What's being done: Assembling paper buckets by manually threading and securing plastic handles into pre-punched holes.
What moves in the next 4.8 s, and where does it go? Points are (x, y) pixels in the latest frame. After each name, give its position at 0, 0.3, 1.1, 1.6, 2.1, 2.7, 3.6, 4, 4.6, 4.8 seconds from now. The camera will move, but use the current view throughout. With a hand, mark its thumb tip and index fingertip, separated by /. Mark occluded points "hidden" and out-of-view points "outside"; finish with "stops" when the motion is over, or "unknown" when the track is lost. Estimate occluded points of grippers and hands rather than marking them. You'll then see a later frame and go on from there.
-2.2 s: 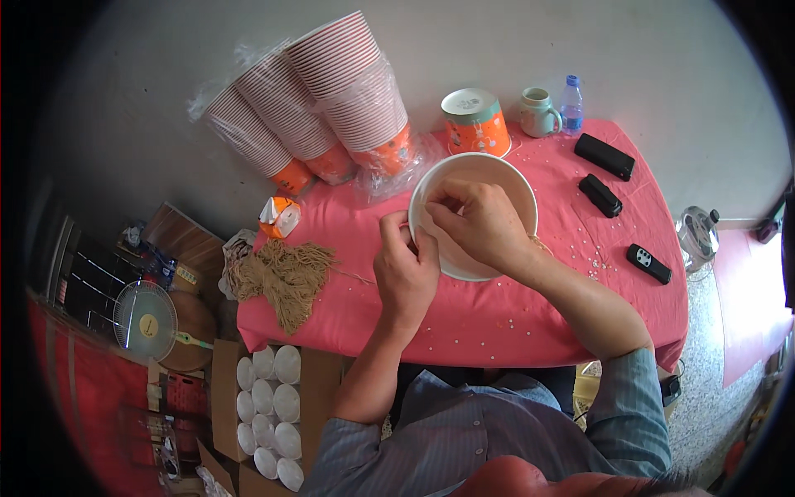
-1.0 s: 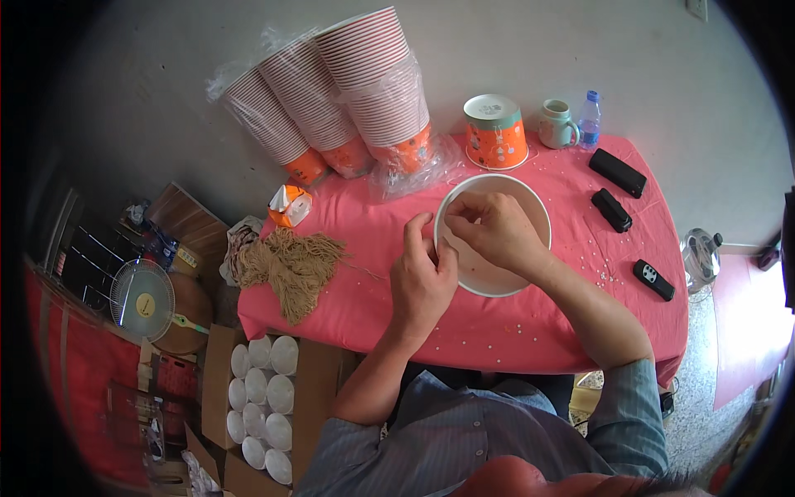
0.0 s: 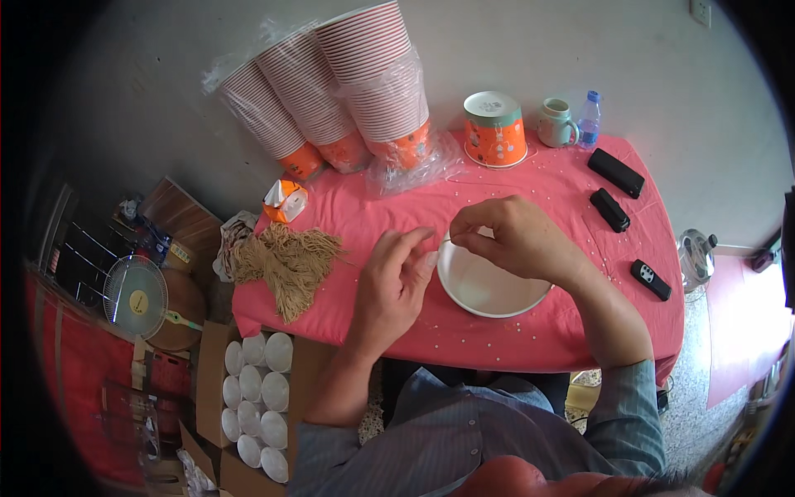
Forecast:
orange paper bucket: (494, 261) (494, 263) (499, 265) (497, 265) (494, 264) (491, 264) (485, 259) (489, 266) (474, 269) (486, 272)
tan handle cord: (445, 237) (447, 244) (450, 238) (445, 245) (452, 264) (444, 279) (423, 261) (438, 259) (427, 266) (426, 248)
left hand: (433, 250)/(425, 230) (446, 243)/(447, 252) (432, 253)/(436, 245) (429, 255)/(436, 250) (413, 280)/(410, 268) (432, 302)/(430, 269) (401, 273)/(401, 262) (433, 266)/(438, 251) (411, 248)/(415, 251) (417, 243)/(418, 249)
right hand: (465, 240)/(461, 234) (462, 249)/(460, 239) (469, 243)/(461, 234) (465, 246)/(461, 240) (472, 260)/(468, 259) (463, 272)/(459, 274) (459, 264)/(451, 257) (444, 271)/(441, 270) (458, 261)/(449, 252) (461, 256)/(448, 244)

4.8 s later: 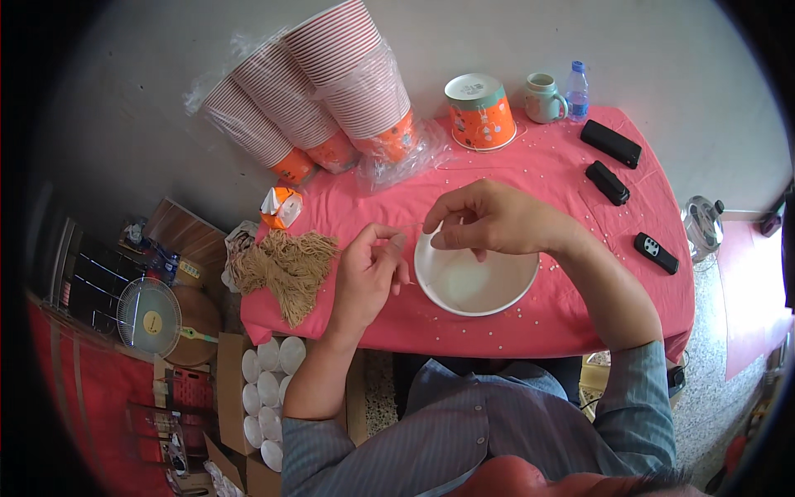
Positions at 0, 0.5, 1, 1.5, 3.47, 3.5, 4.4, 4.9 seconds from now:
orange paper bucket: (476, 260) (478, 263) (477, 257) (474, 255) (458, 246) stops
tan handle cord: (411, 241) (447, 261) (437, 248) (433, 257) (411, 252) (411, 252) (408, 257) (415, 258)
left hand: (403, 237)/(405, 243) (439, 264)/(443, 264) (429, 260)/(434, 263) (422, 257)/(429, 262) (414, 263)/(413, 254) (414, 263)/(414, 254) (414, 262)/(418, 265) (408, 258)/(414, 259)
right hand: (446, 246)/(433, 236) (455, 238)/(423, 229) (467, 248)/(452, 243) (451, 278)/(448, 277) (420, 253)/(423, 254) (420, 253)/(422, 253) (418, 248)/(416, 248) (429, 259)/(429, 256)

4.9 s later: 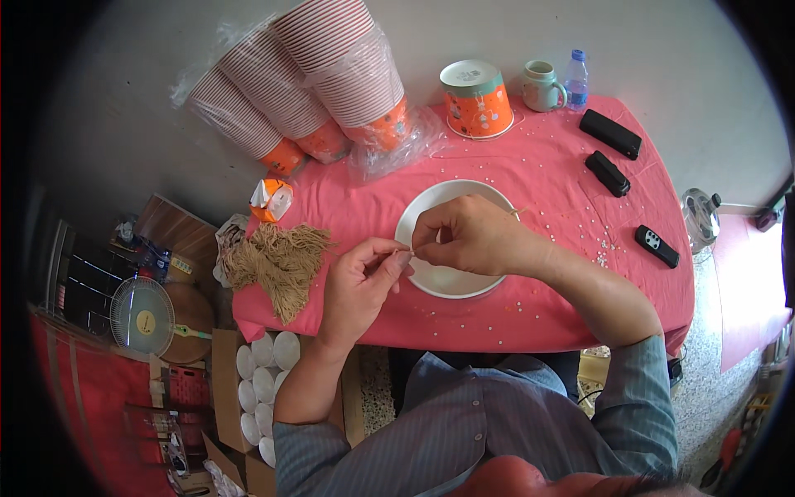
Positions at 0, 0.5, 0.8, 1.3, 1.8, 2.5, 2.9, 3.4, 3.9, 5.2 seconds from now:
tan handle cord: (411, 252) (414, 250) (412, 250) (417, 255) (419, 252) (418, 257) (417, 256) (419, 250) (416, 248) (443, 214)
left hand: (404, 252)/(410, 253) (403, 254)/(412, 266) (403, 253)/(411, 262) (409, 263)/(417, 267) (410, 263)/(417, 268) (411, 265)/(419, 272) (413, 265)/(420, 271) (412, 256)/(424, 257) (389, 245)/(404, 245) (439, 231)/(433, 223)
right hand: (426, 253)/(427, 250) (427, 242)/(423, 237) (424, 244)/(419, 242) (421, 249)/(420, 247) (429, 244)/(425, 239) (432, 256)/(424, 253) (436, 259)/(429, 258) (439, 256)/(432, 255) (444, 254)/(442, 253) (459, 202)/(445, 202)

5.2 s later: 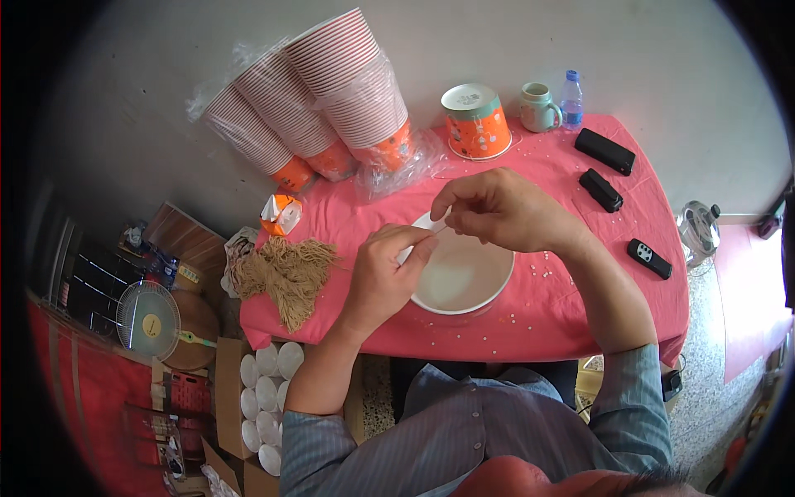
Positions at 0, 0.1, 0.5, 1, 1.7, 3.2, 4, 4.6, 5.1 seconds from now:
orange paper bucket: (457, 258) (457, 256) (447, 254) (462, 250) (462, 251) (420, 238) (415, 237) (475, 82) (477, 98)
tan handle cord: (440, 230) (439, 226) (459, 191) (424, 275) (416, 272) (416, 247) hidden hidden hidden
left hand: (436, 246)/(431, 238) (429, 244)/(427, 239) (391, 267)/(396, 263) (409, 275)/(413, 267) (409, 282)/(413, 274) (379, 260)/(372, 253) (353, 226)/(351, 219) (389, 311)/(384, 300) (390, 312)/(385, 301)
right hand: (453, 219)/(441, 219) (454, 216)/(439, 214) (479, 163)/(470, 160) (424, 285)/(414, 266) (426, 276)/(432, 274) (465, 249)/(461, 238) (450, 233)/(456, 212) (499, 60)/(505, 86) (492, 71)/(499, 98)

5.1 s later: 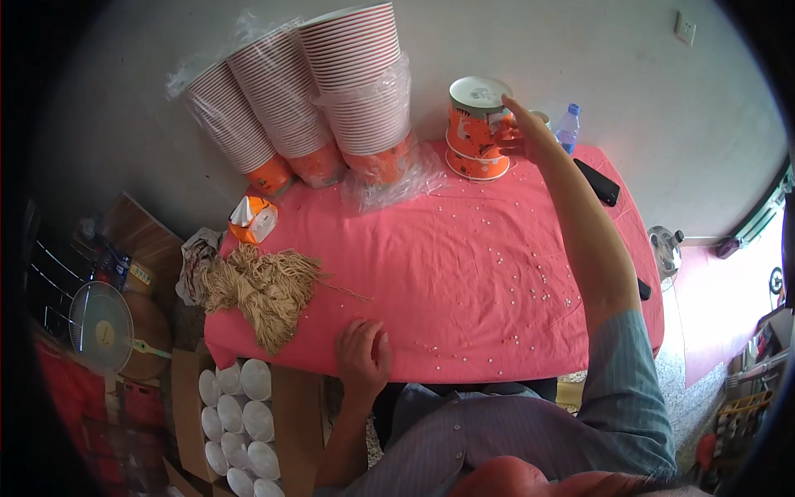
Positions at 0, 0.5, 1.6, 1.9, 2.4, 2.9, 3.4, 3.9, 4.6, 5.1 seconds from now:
orange paper bucket: (479, 118) (475, 129) (477, 135) stops
tan handle cord: (345, 291) (345, 291) (345, 291) (345, 291) (345, 291) (345, 291) (348, 294) (343, 266) (375, 272) (349, 263)
right hand: (502, 94)/(499, 121) (496, 106)/(492, 133) (498, 113)/(509, 130) (449, 121)/(463, 102) (449, 133)/(449, 118) (411, 222)/(411, 209) (435, 259)/(438, 243) (427, 283)/(429, 269) (399, 284)/(391, 267) (421, 262)/(424, 259)

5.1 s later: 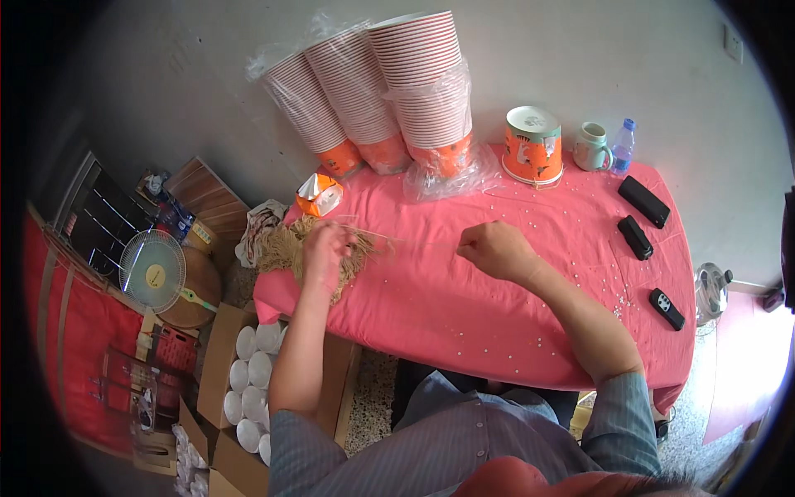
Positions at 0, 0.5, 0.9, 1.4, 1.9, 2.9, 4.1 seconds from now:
orange paper bucket: hidden hidden hidden hidden hidden (418, 16) (439, 257)
tan handle cord: (400, 241) (445, 220) (483, 202) (471, 230) (482, 237) (472, 226) hidden
left hand: (336, 226)/(338, 224) (275, 241)/(276, 241) (255, 249)/(253, 247) (310, 222)/(303, 206) (434, 155)/(435, 141) (390, 18)/(390, 13) (421, 227)/(420, 216)
right hand: (464, 251)/(469, 250) (505, 209)/(512, 209) (543, 184)/(550, 186) (532, 205)/(533, 200) (509, 221)/(518, 220) (509, 233)/(522, 230) (481, 220)/(491, 208)

